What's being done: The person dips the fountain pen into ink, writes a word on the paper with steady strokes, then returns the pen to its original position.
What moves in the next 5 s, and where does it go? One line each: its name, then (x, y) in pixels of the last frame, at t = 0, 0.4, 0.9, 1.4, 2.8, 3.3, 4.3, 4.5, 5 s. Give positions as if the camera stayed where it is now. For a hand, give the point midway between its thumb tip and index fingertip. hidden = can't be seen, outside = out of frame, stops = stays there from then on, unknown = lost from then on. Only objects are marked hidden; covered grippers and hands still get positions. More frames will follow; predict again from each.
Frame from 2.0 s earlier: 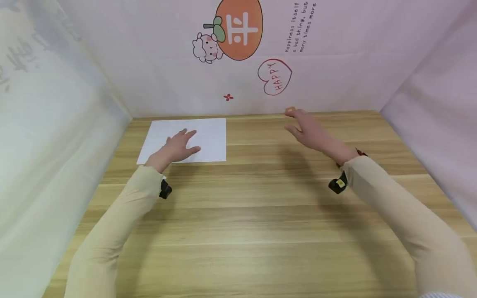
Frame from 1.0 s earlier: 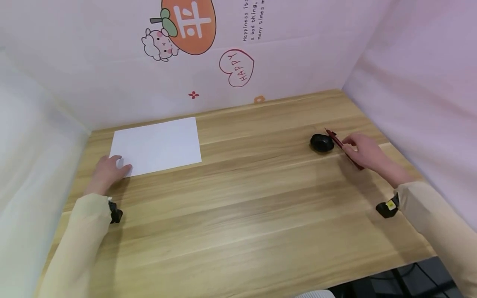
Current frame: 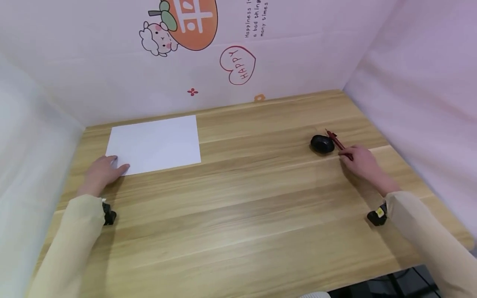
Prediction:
white sheet of paper: (154, 145) (162, 146) (191, 151) (210, 153) (238, 164) stops
dark red fountain pen: (342, 147) (345, 141) (339, 147) (337, 149) (351, 144) (355, 141) (346, 131) (344, 131) (343, 134)
left hand: (126, 161) (135, 162) (162, 165) (181, 167) (209, 173) unknown
right hand: (345, 154) (349, 148) (339, 144) (342, 143) (349, 143) (349, 137) (336, 136) stops

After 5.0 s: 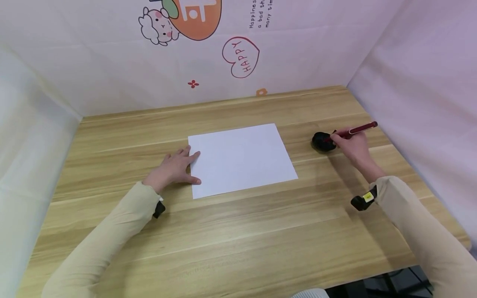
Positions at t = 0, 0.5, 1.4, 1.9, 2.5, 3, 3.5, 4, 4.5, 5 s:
dark red fountain pen: (350, 132) (352, 135) (252, 126) (226, 131) (227, 132) (230, 132) (234, 132) (238, 131) (243, 131) (248, 131)
right hand: (336, 136) (337, 137) (243, 129) (219, 136) (219, 137) (222, 137) (226, 136) (231, 135) (235, 134) (240, 134)

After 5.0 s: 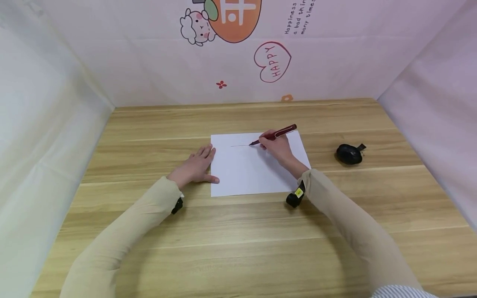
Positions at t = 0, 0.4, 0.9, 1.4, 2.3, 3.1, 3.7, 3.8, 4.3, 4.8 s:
dark red fountain pen: (273, 135) (277, 135) (281, 135) (284, 135) (291, 135) (297, 136) (301, 136) (301, 136) (304, 136) (308, 136)
right hand: (264, 138) (268, 138) (272, 138) (275, 138) (281, 137) (287, 138) (291, 138) (291, 138) (293, 138) (297, 138)

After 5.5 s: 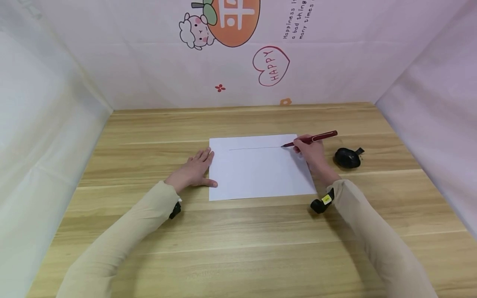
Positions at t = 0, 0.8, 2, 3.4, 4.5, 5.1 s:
dark red fountain pen: (309, 139) (318, 140) (324, 136) (279, 131) (280, 134) (280, 136)
right hand: (299, 140) (308, 140) (312, 136) (271, 133) (272, 137) (272, 138)

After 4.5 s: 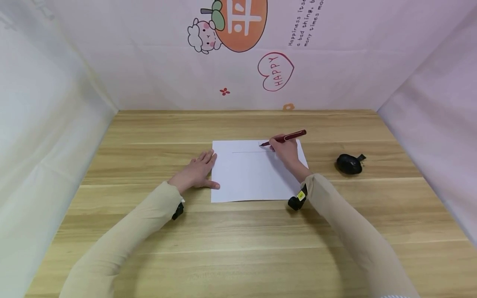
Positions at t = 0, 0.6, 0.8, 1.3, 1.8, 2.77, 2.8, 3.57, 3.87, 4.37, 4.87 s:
dark red fountain pen: (283, 138) (283, 139) (283, 140) (284, 142) (284, 144) (284, 145) (284, 145) (285, 151) (285, 152) (285, 156) (285, 157)
right hand: (275, 141) (275, 141) (275, 142) (276, 145) (276, 146) (276, 147) (276, 147) (276, 153) (276, 154) (275, 157) (275, 159)

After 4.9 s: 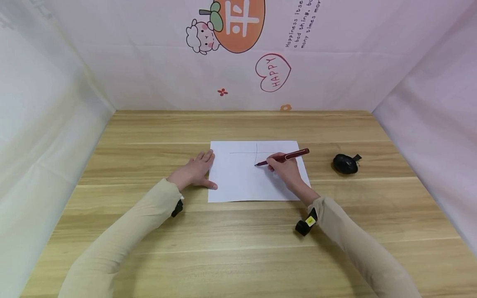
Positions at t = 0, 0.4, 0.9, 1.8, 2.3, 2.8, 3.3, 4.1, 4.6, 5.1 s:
dark red fountain pen: (282, 157) (282, 159) (281, 162) (280, 166) (279, 169) (278, 172) (276, 174) (274, 178) (273, 180) (272, 182)
right hand: (272, 159) (272, 161) (271, 163) (269, 168) (268, 170) (267, 174) (266, 177) (263, 181) (262, 184) (261, 187)

